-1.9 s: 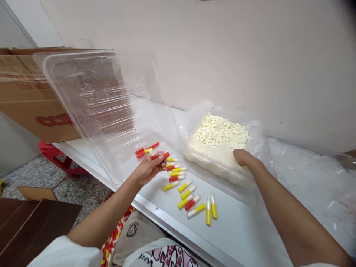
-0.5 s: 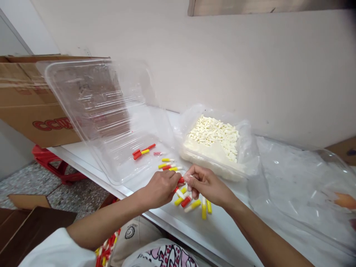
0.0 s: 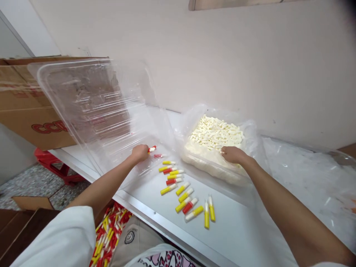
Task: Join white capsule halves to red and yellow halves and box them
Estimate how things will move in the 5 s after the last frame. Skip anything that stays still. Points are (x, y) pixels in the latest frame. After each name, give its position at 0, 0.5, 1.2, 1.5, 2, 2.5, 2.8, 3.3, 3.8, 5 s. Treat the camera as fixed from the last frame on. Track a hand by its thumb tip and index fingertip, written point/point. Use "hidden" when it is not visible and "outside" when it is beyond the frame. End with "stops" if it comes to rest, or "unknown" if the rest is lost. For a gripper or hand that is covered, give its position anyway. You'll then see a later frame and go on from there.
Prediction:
bunch of red, yellow and white capsules: (151, 149) (150, 148) (168, 171) (172, 181) (161, 149) (157, 145) (153, 146) (137, 151) (148, 181) (185, 192)
white capsule half: hidden hidden (192, 167) (191, 180) hidden hidden hidden hidden hidden hidden
left hand: (148, 156)/(147, 154) (158, 148)/(158, 155) (179, 175)/(177, 181) (184, 186)/(182, 191) (162, 155)/(162, 155) (155, 152)/(155, 150) (157, 152)/(155, 152) (147, 155)/(146, 156) (159, 183)/(159, 185) (191, 197)/(187, 202)
right hand: (223, 154)/(223, 156) (225, 160)/(223, 160) (197, 165)/(196, 165) (194, 177)/(198, 185) (213, 146)/(211, 148) (220, 148)/(218, 145) (222, 150)/(222, 149) (220, 151)/(220, 154) (218, 140)/(217, 143) (298, 176)/(292, 172)

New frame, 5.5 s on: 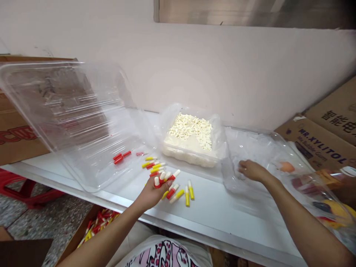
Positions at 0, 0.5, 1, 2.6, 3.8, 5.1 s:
bunch of red, yellow and white capsules: (164, 179) (161, 182) (168, 200) (160, 178) (157, 173) (170, 198)
left hand: (174, 181)/(167, 188) (173, 185)/(167, 191) (169, 196)/(172, 192) (170, 181)/(162, 189) (155, 175)/(157, 167) (169, 197)/(169, 198)
right hand: (239, 169)/(240, 171) (186, 178)/(186, 174) (179, 182)/(185, 191) (198, 164)/(197, 160) (248, 175)/(251, 176) (180, 190)/(188, 198)

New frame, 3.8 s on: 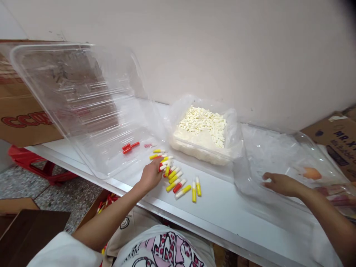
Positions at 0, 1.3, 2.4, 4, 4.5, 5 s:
bunch of red, yellow and white capsules: (164, 166) (178, 193) (178, 196) (154, 165) hidden hidden
red and white capsule: hidden hidden hidden hidden (164, 189) (165, 181)
left hand: (163, 169)/(164, 161) (178, 192)/(177, 194) (173, 198)/(180, 197) (158, 165)/(157, 166) (172, 190)/(167, 196) (167, 186)/(161, 193)
right hand: (263, 177)/(268, 178) (189, 188)/(198, 197) (189, 195)/(191, 197) (255, 181)/(253, 182) unknown

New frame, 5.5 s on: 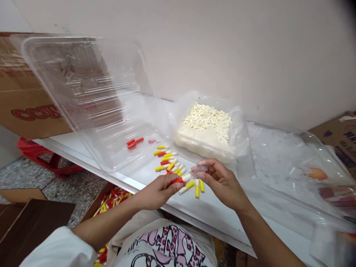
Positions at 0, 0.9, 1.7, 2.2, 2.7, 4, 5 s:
red and white capsule: (181, 179) (187, 183) (173, 182) (161, 172) stops
bunch of red and white capsules: hidden hidden hidden hidden hidden (178, 154) (136, 138)
left hand: (184, 184)/(176, 192) (184, 188)/(178, 193) (168, 183)/(171, 177) (158, 170)/(156, 159) (143, 140)/(144, 139) (183, 155)/(177, 164) (136, 143)/(134, 143)
right hand: (199, 174)/(199, 166) (193, 189)/(188, 184) (183, 173)/(188, 178) (215, 144)/(214, 144) (218, 145)/(215, 146) (188, 148)/(187, 153) (218, 141)/(217, 140)

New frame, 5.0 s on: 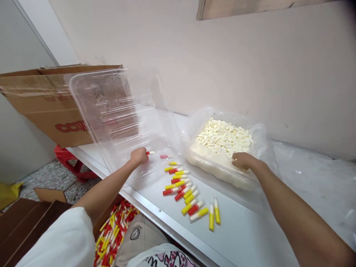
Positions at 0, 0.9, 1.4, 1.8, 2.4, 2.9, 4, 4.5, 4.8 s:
bunch of red and white capsules: (149, 153) (146, 155) (172, 170) (181, 191) (150, 153) (154, 153) (182, 193) (142, 157) (141, 155)
white capsule half: hidden hidden (194, 171) (193, 186) hidden hidden hidden hidden hidden
left hand: (149, 157)/(146, 157) (150, 157)/(147, 158) (178, 170)/(178, 179) (188, 191)/(184, 198) (148, 160)/(148, 158) (162, 152)/(162, 156) (177, 199)/(181, 199) (142, 161)/(142, 160) (146, 159)/(143, 160)

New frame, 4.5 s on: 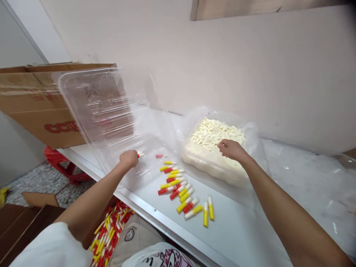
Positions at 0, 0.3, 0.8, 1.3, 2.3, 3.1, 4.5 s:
bunch of red and white capsules: (137, 156) (136, 154) (151, 162) (165, 189) (170, 221) (167, 213) (172, 220)
white capsule half: hidden hidden hidden (187, 191) (198, 234) hidden hidden
left hand: (137, 161)/(137, 160) (142, 158)/(138, 159) (163, 163)/(160, 166) (174, 189)/(178, 195) (187, 231)/(186, 228) (180, 215)/(178, 211) (183, 223)/(186, 220)
right hand: (218, 145)/(219, 150) (218, 156)/(218, 155) (223, 157)/(219, 156) (191, 196)/(187, 194) (205, 238)/(199, 234) unknown

